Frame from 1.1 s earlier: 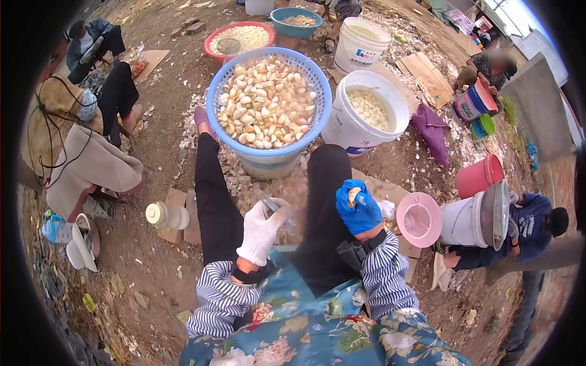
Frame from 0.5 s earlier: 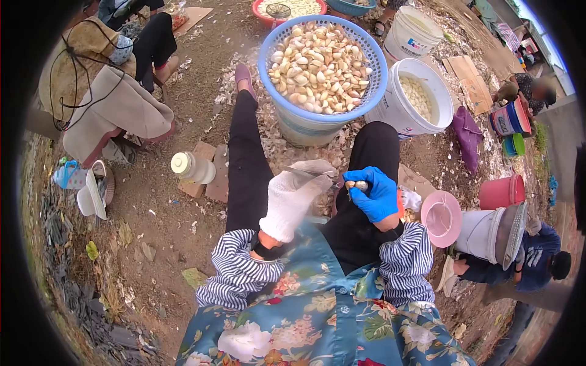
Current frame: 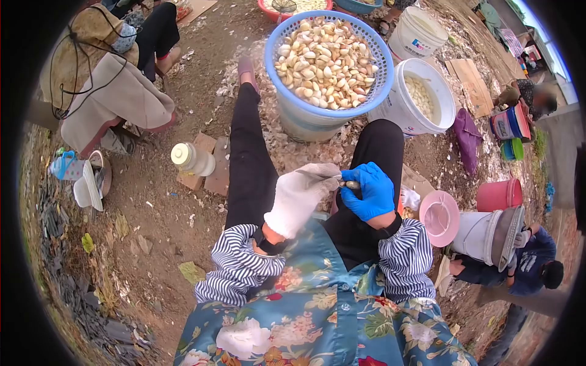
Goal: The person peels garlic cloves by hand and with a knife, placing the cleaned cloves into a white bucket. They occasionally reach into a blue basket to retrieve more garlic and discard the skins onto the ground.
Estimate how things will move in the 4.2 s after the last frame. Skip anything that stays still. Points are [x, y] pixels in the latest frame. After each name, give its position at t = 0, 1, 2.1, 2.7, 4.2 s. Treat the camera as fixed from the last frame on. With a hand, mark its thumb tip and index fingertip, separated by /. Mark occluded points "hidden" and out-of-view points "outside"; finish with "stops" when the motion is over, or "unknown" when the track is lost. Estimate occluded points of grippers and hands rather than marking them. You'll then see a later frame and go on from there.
small metal knife: [320, 178] [316, 176] [309, 166] [316, 170] [296, 166]
handful of garlic cloves: [351, 185] [343, 180] [348, 178] [342, 181] [337, 181]
left hand: [332, 182]/[335, 169] [310, 166]/[319, 165] [313, 164]/[313, 156] [326, 176]/[325, 163] [295, 161]/[300, 160]
right hand: [346, 188]/[344, 177] [342, 182]/[339, 171] [342, 183]/[339, 167] [348, 175]/[340, 171] [334, 192]/[328, 173]

